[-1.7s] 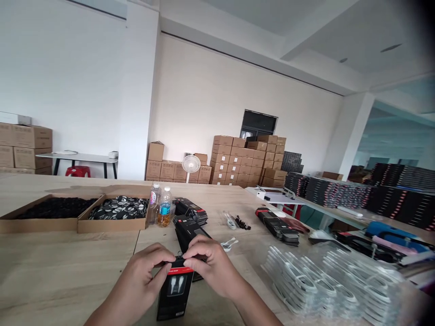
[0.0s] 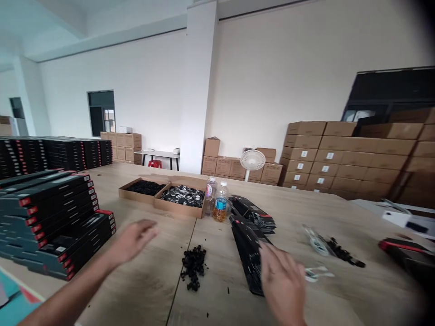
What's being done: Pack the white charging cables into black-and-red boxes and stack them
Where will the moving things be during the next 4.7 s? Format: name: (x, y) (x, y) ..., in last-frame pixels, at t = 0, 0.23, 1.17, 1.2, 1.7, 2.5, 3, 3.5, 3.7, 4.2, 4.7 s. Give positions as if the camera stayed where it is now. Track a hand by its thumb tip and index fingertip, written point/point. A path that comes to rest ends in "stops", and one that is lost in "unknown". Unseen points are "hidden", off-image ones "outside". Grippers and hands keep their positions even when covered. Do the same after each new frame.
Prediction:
black-and-red cable box: (257, 245) (205, 220) (203, 214) (204, 214) (221, 224) (203, 249) (211, 262) (208, 259) (216, 269) (215, 259) (217, 269)
left hand: (156, 231)/(158, 225) (208, 228)/(216, 234) (208, 238)/(209, 240) (210, 239)/(210, 241) (220, 249)/(225, 258) (201, 229)/(215, 241) (216, 245)/(223, 262) (210, 239)/(227, 258) (213, 242)/(237, 278) (214, 236)/(213, 246) (215, 240)/(205, 222)
right hand: (261, 252)/(255, 243) (212, 247)/(205, 238) (220, 254)/(219, 259) (220, 252)/(219, 259) (222, 254)/(219, 259) (209, 266)/(215, 278) (231, 242)/(233, 233) (246, 239)/(240, 234) (236, 251)/(227, 255) (218, 254)/(211, 251) (222, 249)/(227, 230)

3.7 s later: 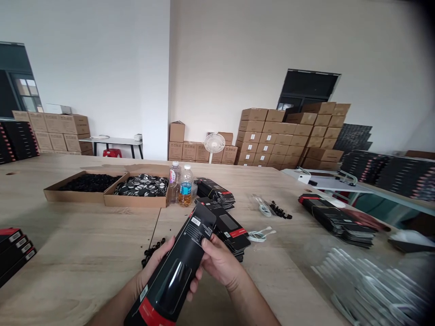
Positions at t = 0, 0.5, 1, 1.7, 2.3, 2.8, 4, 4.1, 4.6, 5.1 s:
black-and-red cable box: (177, 270) (176, 256) (179, 265) (180, 280) (181, 290) (182, 289) (217, 303) (218, 303) (204, 251) (202, 240)
white cable in clear tray: (258, 236) (258, 236) (258, 236) (258, 236) (258, 236) (258, 236) (258, 236) (259, 238) (269, 209) (260, 218)
left hand: (176, 232)/(202, 265) (176, 226)/(177, 235) (178, 229)/(168, 210) (178, 239)/(185, 228) (181, 251)/(192, 238) (181, 250)/(188, 230) (191, 297)/(219, 267) (202, 313)/(225, 272) (174, 268)/(188, 237) (173, 262)/(182, 232)
right hand: (201, 237)/(191, 242) (181, 246)/(173, 242) (186, 237)/(192, 213) (204, 219)/(200, 237) (199, 226)/(199, 237) (194, 235)/(198, 242) (267, 245)/(255, 224) (268, 245)/(251, 226) (275, 221)/(269, 201) (281, 228)/(261, 205)

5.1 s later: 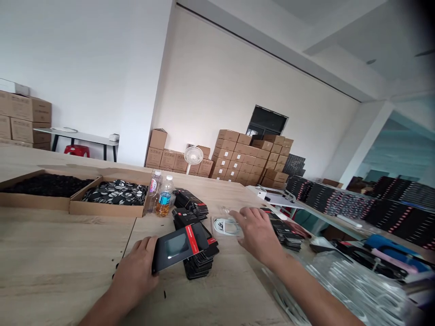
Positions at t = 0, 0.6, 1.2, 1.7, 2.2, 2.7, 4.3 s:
black-and-red cable box: (178, 247) (170, 245) (171, 264) (173, 281) (179, 308) outside outside
white cable in clear tray: (229, 226) (178, 235) (167, 259) (166, 277) (183, 323) hidden hidden
left hand: (149, 272)/(159, 240) (151, 268)/(160, 238) (171, 263)/(167, 232) (167, 264)/(181, 254) (170, 272)/(174, 265) (179, 269)/(189, 280) outside
right hand: (242, 234)/(229, 216) (226, 224)/(231, 202) (195, 249)/(195, 231) (200, 264)/(194, 254) (198, 278)/(200, 276) (199, 270)/(195, 273) (196, 250)/(200, 236)

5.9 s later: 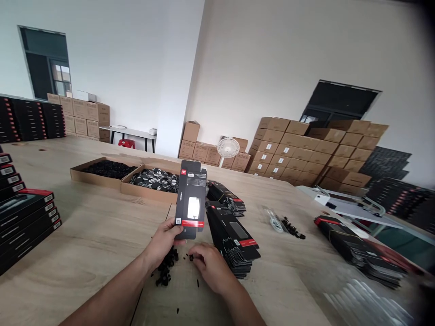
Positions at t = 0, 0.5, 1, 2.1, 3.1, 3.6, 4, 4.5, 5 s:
black-and-red cable box: (191, 199) (196, 200) (211, 213) (187, 266) (191, 250) (195, 273) (188, 280) (185, 287) (189, 291)
small black plastic clip: (191, 257) (191, 248) hidden hidden hidden hidden hidden hidden hidden
left hand: (186, 225)/(188, 222) (191, 230)/(192, 231) (196, 243)/(196, 251) (200, 242)/(205, 255) (191, 226)/(190, 235) (198, 238)/(190, 218) (197, 231)/(195, 231) (201, 243)/(201, 245) (201, 249)/(202, 235)
right hand: (197, 259)/(187, 256) (196, 249)/(191, 251) (202, 240)/(196, 241) (214, 232)/(212, 224) (197, 245)/(190, 240) (205, 235)/(208, 221) (209, 231)/(200, 238) (209, 235)/(207, 240) (207, 241)/(209, 247)

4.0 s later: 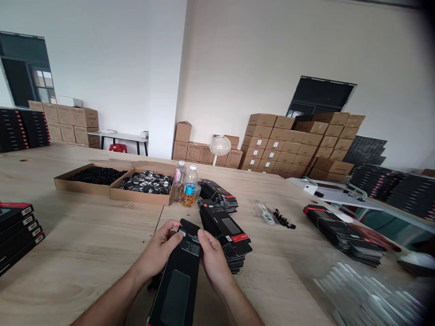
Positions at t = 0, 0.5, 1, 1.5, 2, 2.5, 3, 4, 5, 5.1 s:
black-and-red cable box: (179, 281) (176, 288) (180, 291) (179, 281) (211, 292) outside (230, 282) (200, 248) (211, 259) (214, 254)
white cable in clear tray: hidden hidden hidden hidden hidden outside outside outside (205, 261) (206, 255)
left hand: (186, 230)/(185, 230) (190, 241)/(191, 244) (190, 247)/(192, 234) (185, 235)/(188, 234) (195, 246)/(192, 242) outside/(236, 308) (197, 292)/(204, 256) (169, 249)/(186, 225) (180, 264)/(193, 239) (184, 263)/(193, 238)
right hand: (198, 228)/(191, 237) (198, 233)/(198, 238) (196, 239)/(199, 245) (201, 238)/(191, 232) (224, 284)/(217, 253) outside/(226, 307) outside outside/(255, 285) (247, 305)/(243, 248) (238, 286)/(260, 242)

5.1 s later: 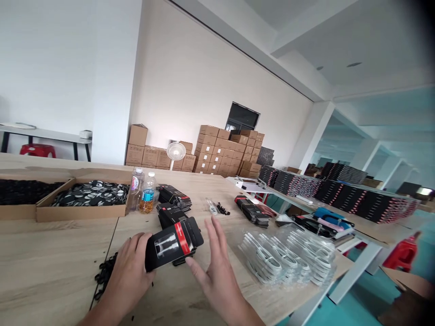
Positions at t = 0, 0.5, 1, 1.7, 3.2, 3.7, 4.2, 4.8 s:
black-and-red cable box: (173, 244) (166, 266) (166, 269) (167, 280) outside outside hidden hidden
black-and-red cable box: (174, 214) (174, 214) (174, 214) (174, 214) (174, 214) (174, 214) (174, 214) (179, 223)
white cable in clear tray: (167, 245) (166, 265) (165, 270) (169, 277) hidden hidden hidden hidden
left hand: (146, 262)/(154, 237) (158, 257)/(157, 232) (154, 255)/(165, 249) (160, 250)/(170, 252) outside outside (164, 240)/(159, 257) (165, 241)/(167, 258)
right hand: (190, 260)/(204, 224) (184, 255)/(177, 239) (186, 260)/(181, 246) (178, 255)/(176, 250) unknown

